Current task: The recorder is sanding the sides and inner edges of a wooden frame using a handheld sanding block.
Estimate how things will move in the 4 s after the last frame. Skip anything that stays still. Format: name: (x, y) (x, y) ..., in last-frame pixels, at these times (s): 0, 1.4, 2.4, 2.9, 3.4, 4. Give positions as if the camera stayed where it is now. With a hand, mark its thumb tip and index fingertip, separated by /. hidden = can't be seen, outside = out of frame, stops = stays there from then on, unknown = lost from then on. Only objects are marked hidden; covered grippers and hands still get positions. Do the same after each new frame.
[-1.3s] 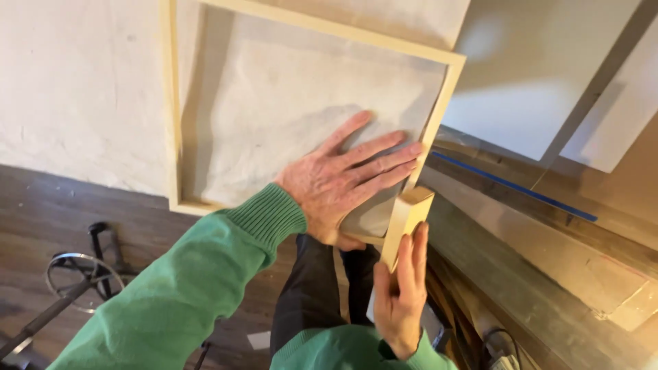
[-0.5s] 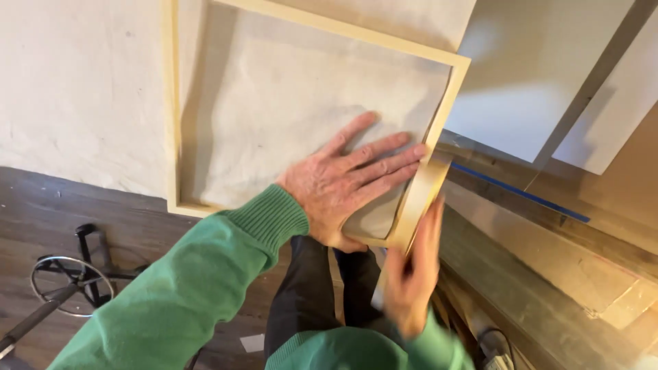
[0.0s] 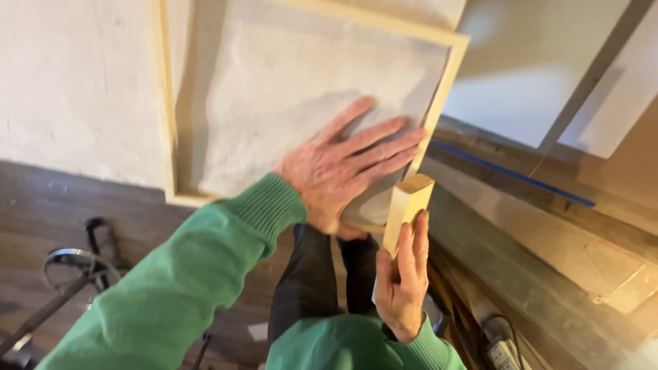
rectangular wooden frame: (300, 109) (300, 110) (399, 88) stops
wooden sanding block: (400, 234) (496, 168) (470, 262) (468, 264) (473, 261) (460, 247)
left hand: (363, 247)/(416, 152) (372, 251)/(397, 146) (426, 169)/(464, 85) (377, 207)/(395, 208) unknown
right hand: (388, 245)/(412, 215) (495, 179)/(527, 142) (462, 270)/(478, 243) (462, 267)/(476, 240) (466, 268)/(483, 240) (455, 255)/(470, 226)

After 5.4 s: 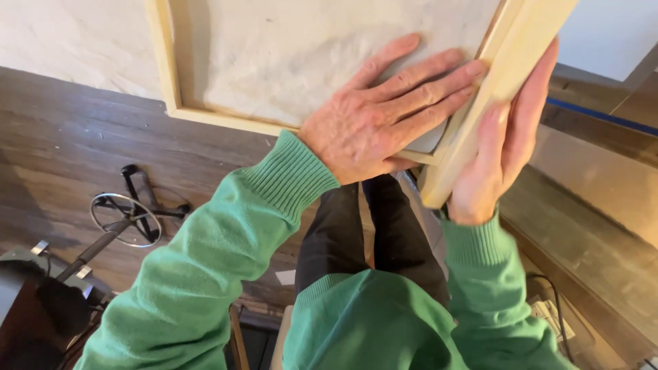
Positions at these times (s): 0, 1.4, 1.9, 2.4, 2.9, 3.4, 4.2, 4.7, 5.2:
rectangular wooden frame: (324, 36) outside outside outside outside outside (458, 18) outside outside
wooden sanding block: (493, 92) (438, 225) (495, 220) (506, 216) (508, 212) (517, 214) (538, 209) (508, 189) (486, 182)
left hand: (422, 164)/(477, 83) (431, 152)/(491, 86) (437, 142)/(456, 155) (465, 154)/(481, 88) (455, 143)/(474, 134) outside outside outside (451, 157)/(462, 150)
right hand: (482, 122)/(536, 71) (435, 235)/(459, 191) (487, 236)/(511, 196) (500, 230)/(523, 191) (503, 227)/(525, 190) (511, 227)/(537, 189) (538, 217)/(564, 177) (514, 200)/(543, 159) (485, 200)/(516, 158)

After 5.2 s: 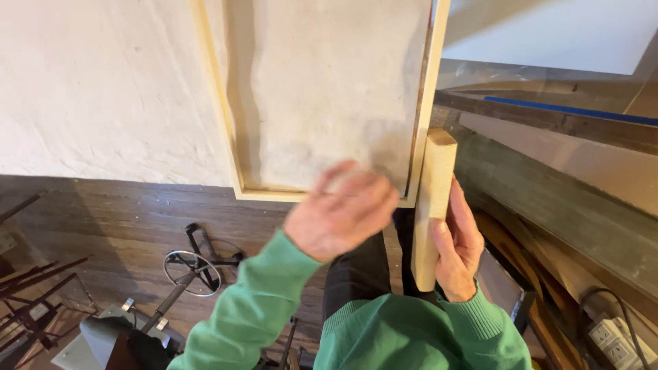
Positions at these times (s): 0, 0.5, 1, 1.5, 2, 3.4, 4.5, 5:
rectangular wooden frame: (321, 77) (320, 85) (323, 100) (326, 110) (324, 112) (314, 94) (319, 87) (317, 89)
wooden sanding block: (433, 209) (444, 202) (433, 169) (442, 135) (443, 138) (429, 133) (436, 62) outside
left hand: (380, 198)/(388, 191) (392, 196)/(395, 194) (398, 216)/(415, 129) (400, 216)/(418, 129) (410, 214)/(418, 128) (388, 221)/(408, 138) (388, 226)/(404, 137) (385, 209)/(407, 137)
right hand: (435, 224)/(453, 186) (448, 216)/(469, 179) (428, 194)/(451, 149) (439, 153)/(466, 109) (436, 160)/(460, 112) (423, 154)/(450, 106) (434, 57)/outside outside

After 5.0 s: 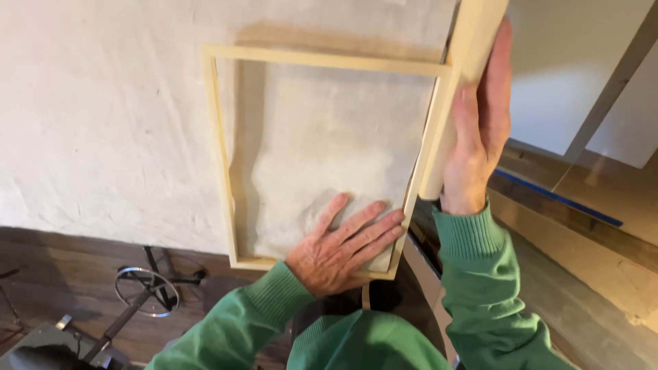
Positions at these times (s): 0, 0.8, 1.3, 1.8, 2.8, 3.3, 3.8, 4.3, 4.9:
rectangular wooden frame: (324, 164) (313, 162) (311, 152) (307, 157) (337, 150) (342, 144) (338, 140) (333, 134) (329, 143)
wooden sanding block: (459, 87) (466, 62) (473, 65) (451, 119) (473, 74) (469, 126) (442, 189) (454, 149) (432, 198)
left hand: (377, 275)/(404, 222) (381, 275)/(400, 220) (385, 278)/(393, 222) (384, 276)/(399, 219) (389, 266)/(416, 208) (391, 273)/(418, 211) (396, 273)/(416, 206) (391, 272)/(413, 200) (388, 256)/(413, 187)
right hand: (456, 104)/(499, 48) (448, 100)/(493, 36) (450, 106)/(498, 47) (443, 126)/(482, 68) (473, 83)/(526, 27) (456, 139)/(503, 93) (435, 192)/(470, 150) (440, 179)/(476, 140) (425, 208)/(452, 173)

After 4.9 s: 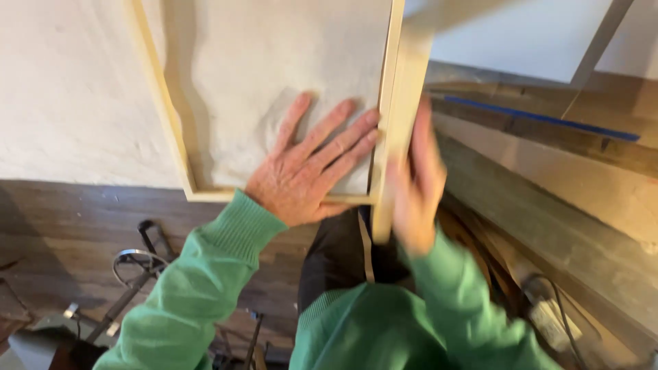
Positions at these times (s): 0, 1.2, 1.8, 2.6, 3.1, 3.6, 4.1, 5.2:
rectangular wooden frame: (278, 82) (275, 62) (274, 43) (285, 75) (287, 68) (282, 53) (286, 59) (286, 76)
wooden sanding block: (399, 134) (409, 71) (401, 179) (404, 166) (404, 187) (415, 138) (433, 40) outside
left hand: (360, 208)/(377, 124) (370, 198)/(374, 113) (369, 197)/(371, 112) (377, 209)/(386, 121) (378, 217)/(391, 121) (378, 216)/(394, 126) (371, 219)/(393, 128) (372, 228)/(389, 135)
right hand: (393, 147)/(418, 101) (402, 75)/(424, 30) (391, 185)/(412, 134) (398, 178)/(425, 129) (404, 193)/(426, 145) (411, 158)/(435, 105) (426, 72)/(459, 7) (435, 26)/outside

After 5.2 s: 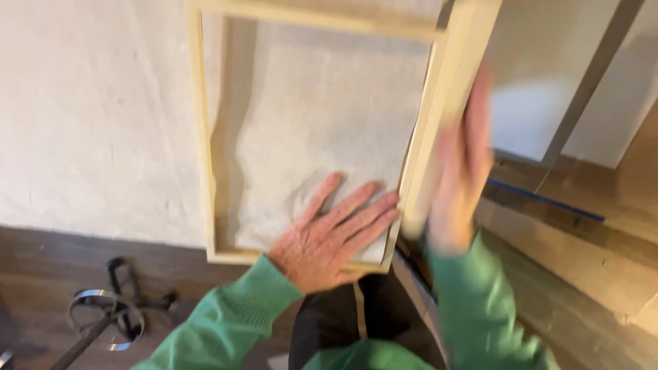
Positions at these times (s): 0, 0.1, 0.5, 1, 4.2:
rectangular wooden frame: (311, 142) (311, 138) (305, 144) (295, 128) (316, 118)
wooden sanding block: (450, 108) (419, 208) (405, 228) hidden (467, 247)
left hand: (372, 284)/(398, 204) (373, 283)/(395, 204) (366, 280)/(393, 205) (361, 244)/(404, 234) (309, 7)/outside
right hand: (446, 130)/(480, 79) (421, 205)/(447, 162) (392, 235)/(415, 196) unknown

